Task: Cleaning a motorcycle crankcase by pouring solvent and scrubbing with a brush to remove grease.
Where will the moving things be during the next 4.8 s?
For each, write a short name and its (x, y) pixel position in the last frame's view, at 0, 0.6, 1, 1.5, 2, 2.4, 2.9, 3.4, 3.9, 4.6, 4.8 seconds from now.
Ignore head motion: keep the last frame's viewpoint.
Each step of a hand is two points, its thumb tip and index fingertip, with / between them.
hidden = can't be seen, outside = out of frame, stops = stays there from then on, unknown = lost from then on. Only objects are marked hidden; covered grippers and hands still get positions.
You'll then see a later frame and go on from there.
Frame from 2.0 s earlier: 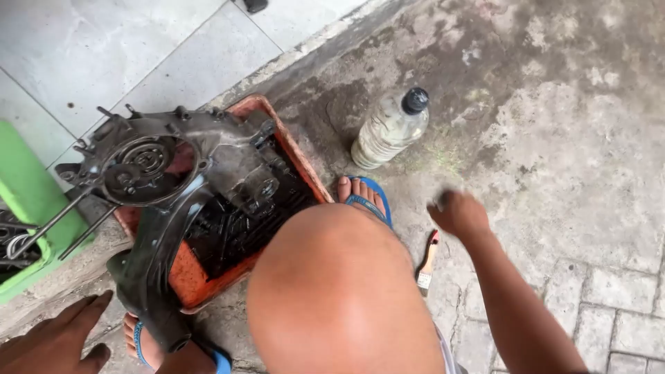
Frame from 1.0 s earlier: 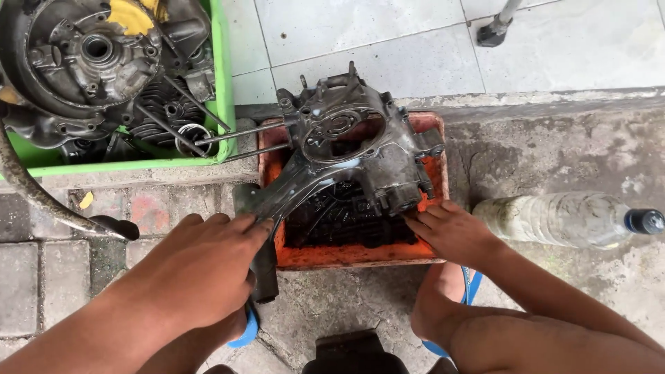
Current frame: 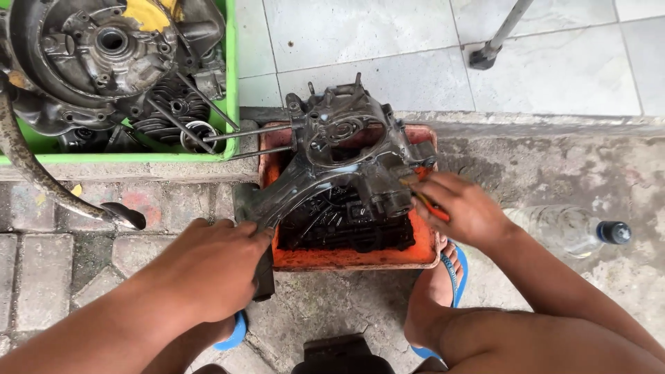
orange-handled cleaning brush: (421, 195) (417, 175) (365, 201) (331, 212) (346, 204) (343, 172) (336, 177) (341, 181) (348, 177) (329, 186) (340, 175)
left hand: (234, 272)/(267, 237) (254, 282)/(282, 248) (263, 275)/(291, 239) (222, 281)/(263, 249) (214, 284)/(253, 260) (229, 279)/(253, 255) (228, 284)/(250, 258) (219, 282)/(247, 262) (222, 280)/(245, 268) (236, 278)/(265, 248) (230, 279)/(260, 255)
right hand: (417, 200)/(414, 197) (410, 178)/(401, 166) (362, 204)/(370, 192) (329, 219)/(328, 201) (343, 206)/(339, 198) (338, 176)/(333, 168) (329, 186)/(327, 171) (335, 181)/(330, 169) (352, 183)/(345, 168) (326, 197)/(328, 181) (342, 183)/(341, 165)

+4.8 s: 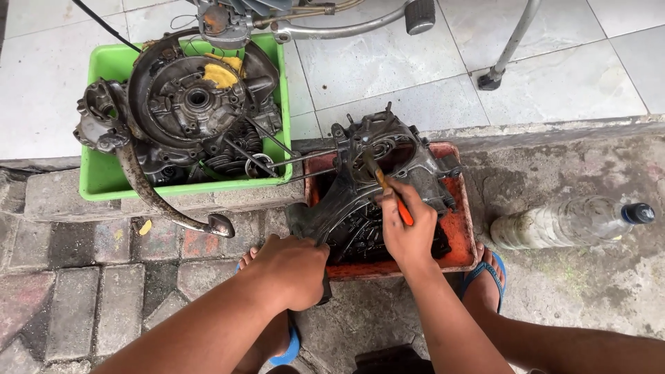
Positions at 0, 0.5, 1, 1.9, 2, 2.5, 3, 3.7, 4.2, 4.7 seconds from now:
orange-handled cleaning brush: (386, 187) (382, 187) (419, 165) (385, 179) (392, 179) (395, 187) (392, 188) (370, 198) (387, 190) (382, 194)
right hand: (389, 192)/(385, 179) (384, 189)/(374, 183) (430, 164)/(416, 155) (383, 183)/(383, 177) (391, 184)/(390, 175) (400, 190)/(391, 185) (397, 194)/(387, 188) (371, 205)/(368, 194) (395, 181)/(379, 184) (381, 196)/(380, 184)

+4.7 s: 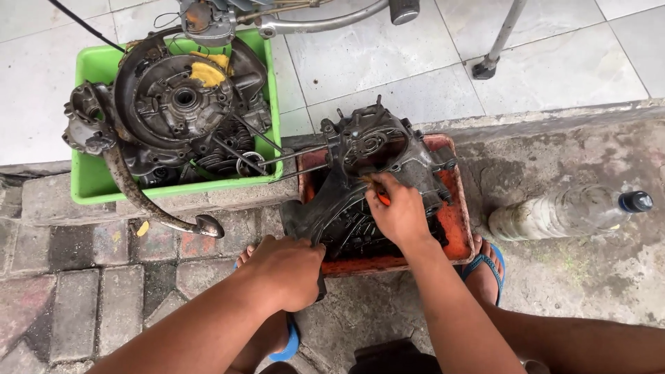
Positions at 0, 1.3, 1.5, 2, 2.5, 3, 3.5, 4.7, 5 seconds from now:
orange-handled cleaning brush: (375, 189) (336, 188) (332, 195) (327, 183) (326, 182) (327, 193) (342, 199) (358, 227) (367, 232)
left hand: (295, 278)/(319, 256) (310, 275)/(328, 261) (310, 284)/(310, 290) (302, 293)/(308, 298) (306, 300)/(311, 294) (298, 310)/(288, 322) (301, 315)/(300, 315) (286, 309)/(283, 318) (285, 307)/(282, 321)
right hand: (373, 191)/(372, 179) (329, 207)/(333, 187) (323, 211)/(336, 208) (308, 206)/(321, 195) (319, 202)/(324, 186) (317, 217)/(331, 204) (344, 207)/(342, 194) (361, 235)/(353, 230) (373, 239)/(362, 233)

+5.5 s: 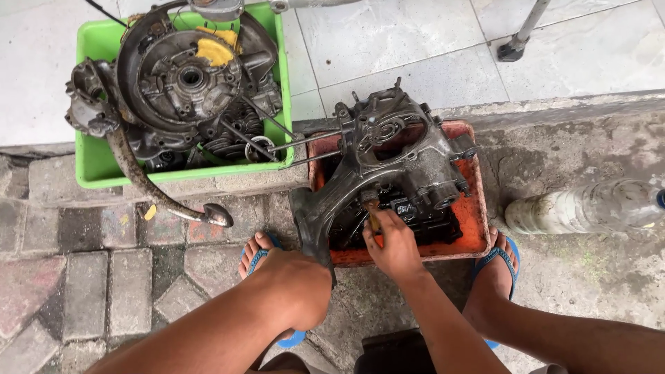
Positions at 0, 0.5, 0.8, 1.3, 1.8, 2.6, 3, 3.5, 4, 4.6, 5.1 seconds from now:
orange-handled cleaning brush: (374, 219) (381, 216) (375, 219) (383, 211) (377, 215) (394, 213) (393, 214) (380, 221) (401, 192) (385, 204) (373, 210)
left hand: (299, 302)/(298, 313) (284, 326)/(294, 322) (291, 308)/(291, 317) (298, 303)/(294, 312) (299, 299)/(295, 313) (304, 293)/(297, 307) (306, 295)/(298, 308) (302, 293)/(298, 307) (299, 293)/(298, 304) (303, 294)/(298, 310) (307, 294)/(300, 308)
right hand: (372, 228)/(369, 212) (384, 223)/(378, 211) (376, 224)/(373, 212) (382, 215)/(379, 199) (376, 222)/(373, 202) (390, 208)/(381, 200) (394, 210)/(385, 199) (380, 219)/(367, 210) (393, 199)/(400, 180) (382, 204)/(377, 188) (371, 213)/(361, 196)

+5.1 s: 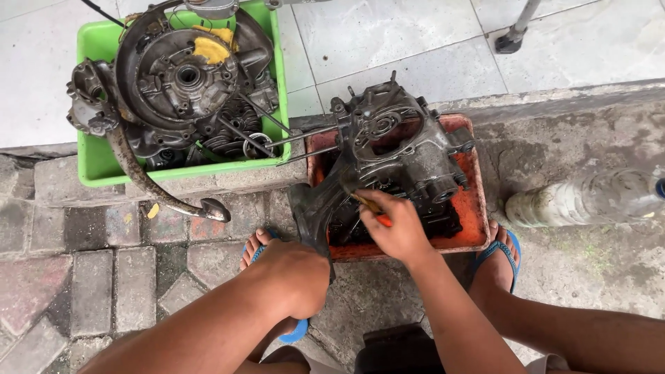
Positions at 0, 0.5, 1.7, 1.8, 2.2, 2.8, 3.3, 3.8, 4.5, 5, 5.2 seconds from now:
orange-handled cleaning brush: (369, 206) (352, 233) (362, 237) (355, 249) (357, 242) (363, 242) (384, 217) (384, 216) (389, 220) (378, 222) (397, 208)
left hand: (302, 288)/(294, 302) (291, 269)/(288, 268) (268, 272)/(270, 270) (270, 271)/(273, 270) (271, 272)/(273, 268) (272, 267)/(268, 271) (284, 267)/(272, 280) (276, 265)/(279, 273) (277, 263)/(281, 282) (279, 264)/(282, 286) (279, 265)/(287, 278)
right hand: (366, 209)/(357, 192) (354, 237)/(342, 231) (357, 242)/(343, 228) (346, 255)/(335, 241) (353, 246)/(341, 236) (365, 239)/(351, 234) (404, 203)/(374, 204) (397, 206)/(372, 204) (383, 224)/(388, 203) (371, 226)/(374, 208) (392, 210)/(395, 193)

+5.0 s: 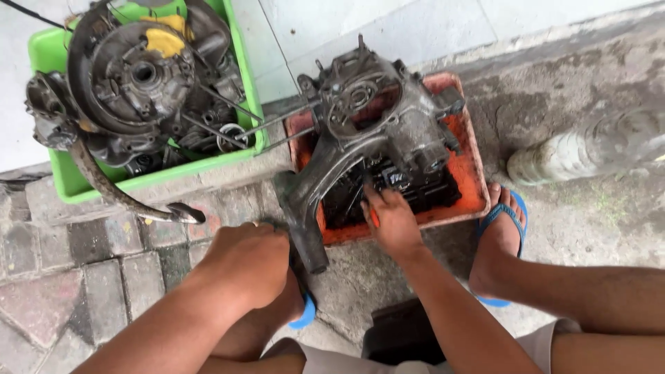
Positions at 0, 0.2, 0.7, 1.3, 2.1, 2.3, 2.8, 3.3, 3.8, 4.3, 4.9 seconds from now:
orange-handled cleaning brush: (371, 199) (386, 182) (391, 167) (394, 158) (406, 145) (397, 139) (394, 52) (353, 65) (329, 61) (310, 80) (301, 85)
left hand: (261, 259)/(267, 280) (261, 259)/(273, 271) (271, 258)/(274, 277) (264, 258)/(272, 278) (266, 257)/(270, 275) (264, 260)/(272, 274) (284, 265)/(292, 261) (312, 268)/(309, 251) (312, 271)/(308, 251) (311, 273)/(305, 254) (309, 277)/(306, 260)
right hand: (364, 204)/(366, 185) (381, 186)/(382, 167) (388, 161)/(381, 159) (394, 153)/(387, 150) (402, 145)/(400, 138) (397, 143)/(397, 129) (387, 55)/(374, 58) (342, 70)/(345, 79) (319, 72)/(317, 78) (292, 90)/(304, 92) (286, 95)/(297, 104)

